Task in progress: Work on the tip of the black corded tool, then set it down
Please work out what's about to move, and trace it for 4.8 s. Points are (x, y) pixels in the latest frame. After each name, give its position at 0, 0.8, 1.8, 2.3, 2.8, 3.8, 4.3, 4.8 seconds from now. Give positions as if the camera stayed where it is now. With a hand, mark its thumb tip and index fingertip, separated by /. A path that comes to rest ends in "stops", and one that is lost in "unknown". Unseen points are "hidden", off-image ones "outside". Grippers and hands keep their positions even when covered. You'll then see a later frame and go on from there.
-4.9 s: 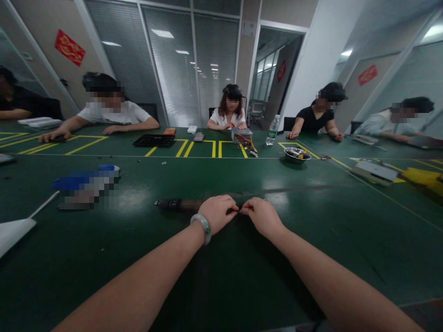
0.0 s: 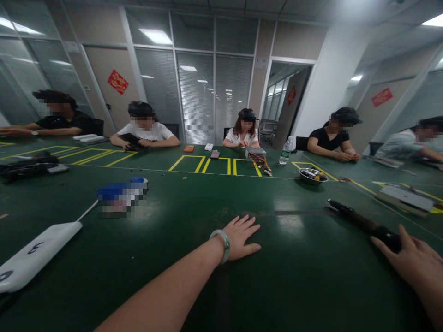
black corded electric screwdriver: hidden (337, 217) (213, 224) (214, 223) stops

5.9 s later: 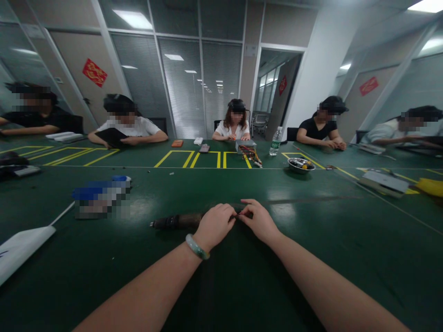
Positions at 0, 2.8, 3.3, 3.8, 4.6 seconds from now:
black corded electric screwdriver: (200, 219) (340, 209) stops
left hand: (235, 220)/(236, 217) (253, 242)/(252, 211) (266, 235)/(258, 210) (242, 240)/(246, 216) unknown
right hand: (241, 216)/(242, 218) (204, 257)/(199, 226) (203, 264)/(200, 230) (256, 196)/(253, 187) (364, 214)/(371, 210)

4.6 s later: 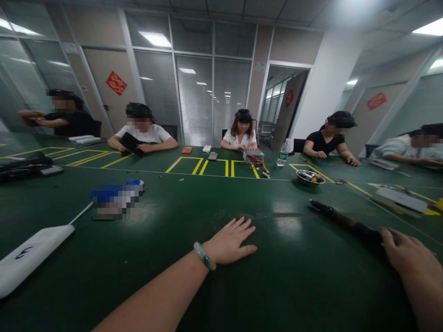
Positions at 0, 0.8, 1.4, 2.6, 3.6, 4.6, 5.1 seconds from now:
black corded electric screwdriver: (354, 226) (343, 221) (216, 225) stops
right hand: (381, 233)/(387, 229) (354, 221)/(362, 225) (240, 221)/(236, 212) (254, 237)/(247, 237) (253, 231)/(251, 231) stops

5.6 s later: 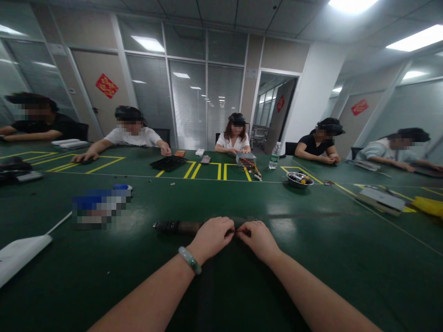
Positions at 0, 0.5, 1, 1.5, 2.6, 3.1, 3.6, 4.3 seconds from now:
black corded electric screwdriver: (201, 227) (200, 228) (200, 229) (202, 230) (208, 227) (343, 230) (353, 232) (344, 232)
left hand: (232, 235)/(232, 234) (233, 235)/(233, 233) (233, 236)/(233, 234) (234, 236)/(234, 233) (235, 236)/(243, 230) (241, 253)/(248, 239) (242, 256)/(247, 233) (233, 264)/(245, 235)
right hand: (239, 233)/(239, 234) (240, 235)/(240, 235) (240, 234)/(240, 235) (239, 235)/(240, 234) (252, 228)/(253, 228) (382, 251)/(387, 257) (379, 246)/(384, 232) (204, 262)/(197, 239)

